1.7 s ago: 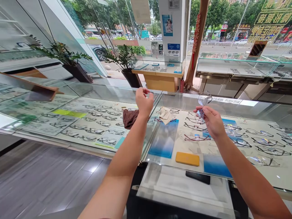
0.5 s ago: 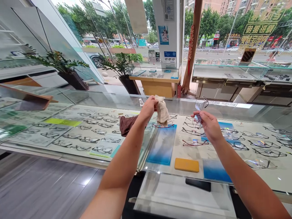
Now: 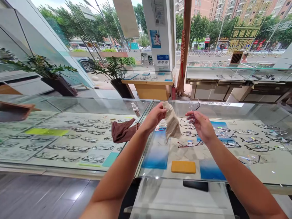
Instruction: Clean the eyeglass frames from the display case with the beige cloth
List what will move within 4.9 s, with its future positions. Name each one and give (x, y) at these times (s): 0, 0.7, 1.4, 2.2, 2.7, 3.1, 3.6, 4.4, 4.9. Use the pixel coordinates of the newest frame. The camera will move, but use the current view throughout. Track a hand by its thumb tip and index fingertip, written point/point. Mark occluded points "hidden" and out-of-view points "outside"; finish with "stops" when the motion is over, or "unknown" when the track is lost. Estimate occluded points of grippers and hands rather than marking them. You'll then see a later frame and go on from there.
beige cloth: (172, 122) (184, 127) (183, 130) (184, 128) (184, 117) (189, 107) (185, 108) (177, 103) (175, 103)
thin metal eyeglasses with dark temple tips: (193, 111) (194, 112) (192, 109) (190, 109) (190, 104) (192, 90) (190, 92) (192, 93) (187, 91)
left hand: (167, 111)/(168, 107) (183, 122)/(179, 124) (190, 121)/(185, 120) (192, 123)/(191, 121) (195, 99)/(191, 101) (197, 94)/(195, 100) (196, 90)/(192, 97) (172, 72)/(177, 91) (179, 77)/(181, 91)
right hand: (193, 112)/(188, 114) (190, 113)/(185, 113) (190, 113)/(183, 112) (190, 112)/(183, 111) (190, 92)/(179, 93) (193, 81)/(185, 85) (191, 83)/(183, 85) (193, 87)/(187, 90) (183, 94)/(180, 99)

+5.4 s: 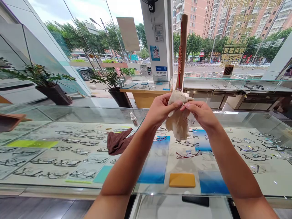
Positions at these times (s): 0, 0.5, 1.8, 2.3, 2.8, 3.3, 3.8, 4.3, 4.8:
beige cloth: (178, 116) (176, 118) (179, 119) (174, 118) (176, 104) (167, 106) (161, 113) (169, 114) (165, 113)
thin metal eyeglasses with dark temple tips: (184, 105) (182, 104) (182, 100) (181, 104) (188, 95) (183, 105) (195, 106) (191, 110) (191, 108)
left hand: (186, 102)/(183, 101) (181, 92)/(177, 101) (184, 100)/(182, 101) (170, 85)/(175, 99) (163, 89)/(172, 82) (155, 82)/(168, 80) (167, 87)/(170, 90) (190, 117)/(189, 96) (188, 114)/(182, 94)
right hand: (183, 104)/(181, 110) (177, 108)/(174, 115) (184, 104)/(184, 111) (179, 106)/(178, 112) (189, 98)/(186, 102) (173, 113)/(171, 116) (195, 100)/(192, 109) (195, 108)/(196, 121) (204, 97)/(207, 102)

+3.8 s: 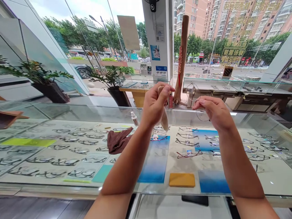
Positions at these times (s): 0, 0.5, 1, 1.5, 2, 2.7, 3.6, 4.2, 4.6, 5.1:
beige cloth: (163, 113) (171, 113) (168, 112) (161, 107) (163, 107) (162, 105) (162, 103) (162, 110) stops
thin metal eyeglasses with dark temple tips: (197, 106) (193, 110) (194, 108) (190, 97) (189, 92) (188, 90) (187, 89) (189, 87) stops
left hand: (171, 86)/(173, 90) (192, 117)/(192, 96) (191, 114)/(185, 94) (182, 100)/(172, 83) (185, 100)/(174, 83) (181, 98)/(171, 81) (181, 96)/(172, 80) (177, 94)/(170, 79) stops
right hand: (198, 100)/(194, 109) (197, 108)/(198, 120) (206, 98)/(209, 102) (216, 92)/(215, 94) (198, 102)/(202, 87) (201, 97)/(205, 85) (198, 95)/(202, 86) (201, 95)/(208, 85) stops

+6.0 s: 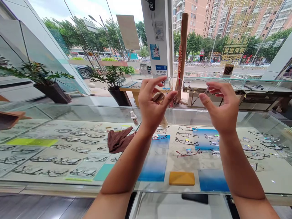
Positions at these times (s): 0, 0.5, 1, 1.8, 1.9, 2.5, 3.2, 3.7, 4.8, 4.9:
beige cloth: (160, 102) (164, 106) (163, 105) (160, 104) (160, 104) (163, 102) (166, 111) (167, 113) (170, 138) (169, 137)
thin metal eyeglasses with dark temple tips: (186, 86) (188, 86) (186, 84) (185, 84) (186, 86) (188, 90) (189, 91) (189, 91) (193, 91) (195, 89)
left hand: (177, 93)/(168, 78) (179, 95)/(170, 78) (177, 93)/(165, 77) (176, 102)/(160, 79) (179, 101)/(162, 79) (183, 95)/(170, 81) (182, 96)/(172, 80) (180, 93)/(169, 81) (190, 101)/(192, 109) (191, 102)/(192, 109)
right hand: (200, 93)/(204, 84) (200, 94)/(205, 83) (198, 97)/(203, 83) (212, 88)/(205, 85) (213, 88)/(205, 85) (212, 85)/(205, 88) (212, 85)/(208, 88) (211, 85)/(206, 89) (192, 102)/(188, 96) (193, 101)/(190, 94)

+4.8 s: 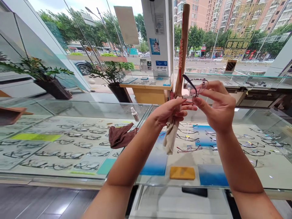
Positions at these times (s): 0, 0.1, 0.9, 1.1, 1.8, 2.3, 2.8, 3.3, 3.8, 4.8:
beige cloth: (171, 134) (169, 133) (119, 108) (111, 105) (113, 105) (114, 106) (123, 107) (168, 119) (169, 135) (169, 137)
thin metal eyeglasses with dark temple tips: (194, 87) (197, 84) (157, 135) (157, 135) (157, 140) (157, 140) (157, 140) (157, 140) hidden hidden
red-framed eyeglasses: (162, 134) (162, 134) (162, 134) (162, 134) (162, 134) (160, 133) (183, 115) (190, 111) (186, 115) (184, 116)
right hand: (193, 97)/(190, 91) (194, 96)/(191, 90) (159, 140)/(161, 140) (159, 141)/(161, 143) (155, 143)/(159, 142) (153, 140)/(158, 136) (182, 113)/(178, 116) (202, 106)/(194, 108) (196, 110)/(188, 113) (196, 110)/(187, 114)

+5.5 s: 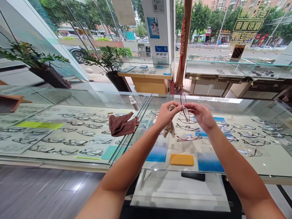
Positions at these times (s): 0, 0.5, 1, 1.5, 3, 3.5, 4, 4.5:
beige cloth: (169, 126) (169, 127) (167, 124) (168, 121) (156, 140) (132, 140) stops
red-framed eyeglasses: (184, 106) (183, 111) (182, 111) (186, 104) (202, 98) (199, 99) (200, 103) (200, 107)
small spray bottle: (134, 103) (134, 103) (134, 103) (134, 103) (134, 103) (134, 103) (135, 102) (170, 99)
left hand: (184, 106)/(181, 109) (183, 108)/(179, 111) (173, 103)/(171, 106) (172, 101)/(169, 103) (167, 108)/(161, 111) (131, 108)/(128, 105) (142, 102)/(138, 101) (172, 101)/(173, 100)
right hand: (194, 103)/(185, 105) (187, 111)/(181, 111) (188, 110)/(186, 111) (192, 107)/(192, 110) (212, 95)/(212, 97) (209, 98)/(208, 98) (206, 99)/(206, 99) (203, 99)/(201, 101)

